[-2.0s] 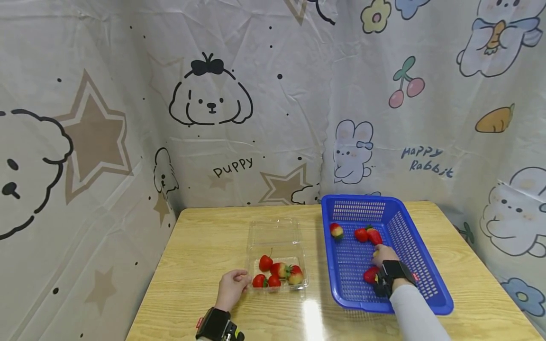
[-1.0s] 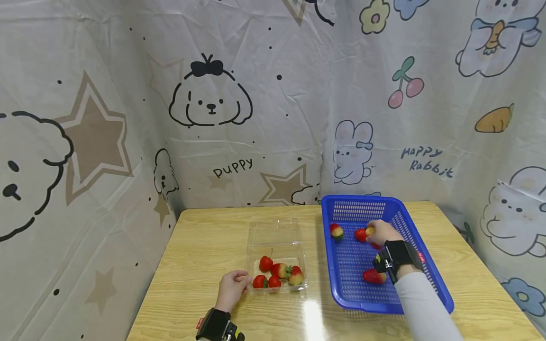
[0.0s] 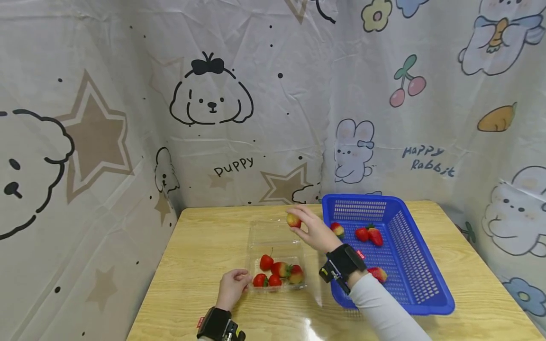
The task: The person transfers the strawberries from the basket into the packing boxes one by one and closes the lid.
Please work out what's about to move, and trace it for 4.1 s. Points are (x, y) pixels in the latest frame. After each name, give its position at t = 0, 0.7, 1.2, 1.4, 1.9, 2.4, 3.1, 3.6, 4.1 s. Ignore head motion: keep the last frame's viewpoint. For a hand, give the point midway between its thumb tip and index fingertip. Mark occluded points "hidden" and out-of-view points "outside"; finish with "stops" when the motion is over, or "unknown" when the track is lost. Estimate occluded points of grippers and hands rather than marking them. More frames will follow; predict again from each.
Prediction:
red and yellow strawberry: (293, 221) (276, 260) (276, 268) stops
right hand: (283, 218) (266, 258) (269, 267) (270, 269) (270, 268) (283, 218) (322, 205) (328, 222) (324, 230)

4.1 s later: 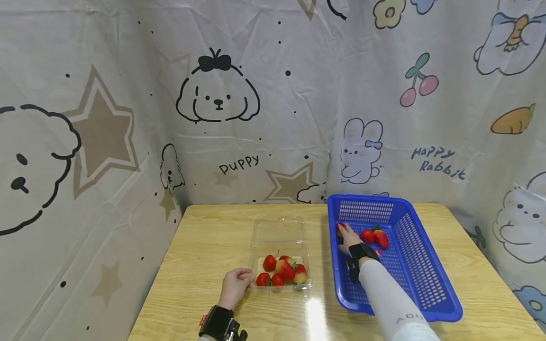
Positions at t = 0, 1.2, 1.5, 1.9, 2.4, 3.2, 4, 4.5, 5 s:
red and yellow strawberry: (340, 230) (346, 242) (337, 221) (295, 215) (269, 244) (263, 269) stops
right hand: (329, 230) (338, 241) (327, 225) (287, 216) (262, 244) (257, 266) (258, 260) (291, 202) (343, 201)

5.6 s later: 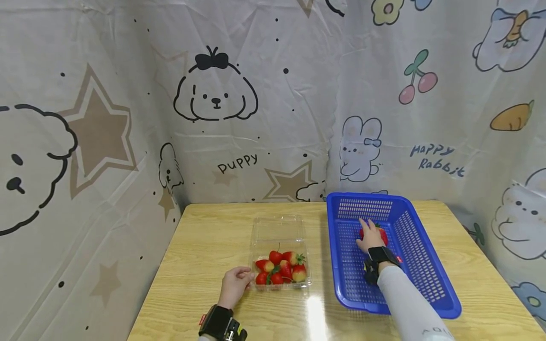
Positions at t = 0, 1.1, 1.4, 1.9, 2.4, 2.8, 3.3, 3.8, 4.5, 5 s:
small red strawberry: (362, 234) (360, 233) (357, 220) (314, 204) (277, 225) (271, 257) (272, 268) stops
right hand: (351, 227) (349, 234) (343, 222) (301, 202) (267, 224) (260, 256) (262, 268) (263, 268) (273, 241) (329, 193)

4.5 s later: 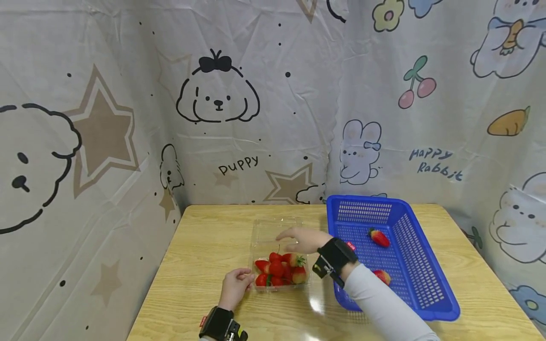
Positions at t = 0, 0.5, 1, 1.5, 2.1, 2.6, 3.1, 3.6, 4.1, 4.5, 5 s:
long leafy red strawberry: (380, 238) (378, 237) (377, 236) (376, 236) (374, 241) (372, 242) (364, 227) (335, 207) (300, 213) (284, 235) (281, 251)
right hand: (274, 242) (329, 194) (357, 211) (364, 230) (364, 238) (363, 241) (354, 229) (323, 207) (288, 212) (274, 234) (273, 251)

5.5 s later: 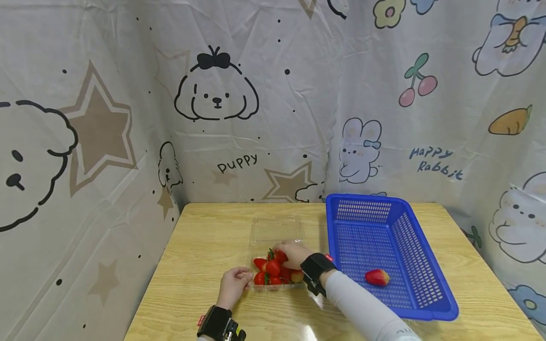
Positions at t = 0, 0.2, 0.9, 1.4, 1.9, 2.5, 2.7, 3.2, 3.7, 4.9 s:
large red strawberry: (377, 278) (377, 278) (377, 278) (377, 278) (377, 278) (371, 276) (371, 276) (366, 261) (336, 221) (260, 257)
right hand: (272, 255) (272, 255) (284, 232) (335, 201) (356, 240) (364, 275) (365, 275) (358, 260) (323, 221) (252, 253)

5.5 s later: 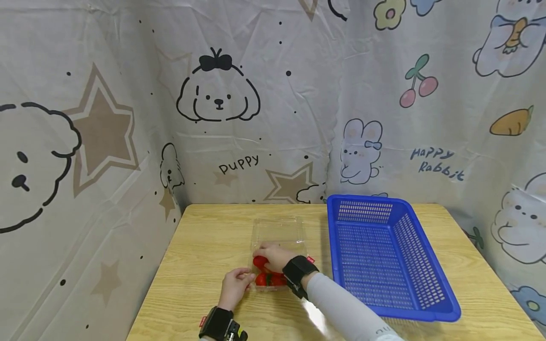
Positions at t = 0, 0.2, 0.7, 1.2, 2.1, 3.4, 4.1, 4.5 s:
right hand: (254, 258) (254, 259) (254, 259) (258, 229) (290, 227) (297, 204) (302, 239) (305, 255)

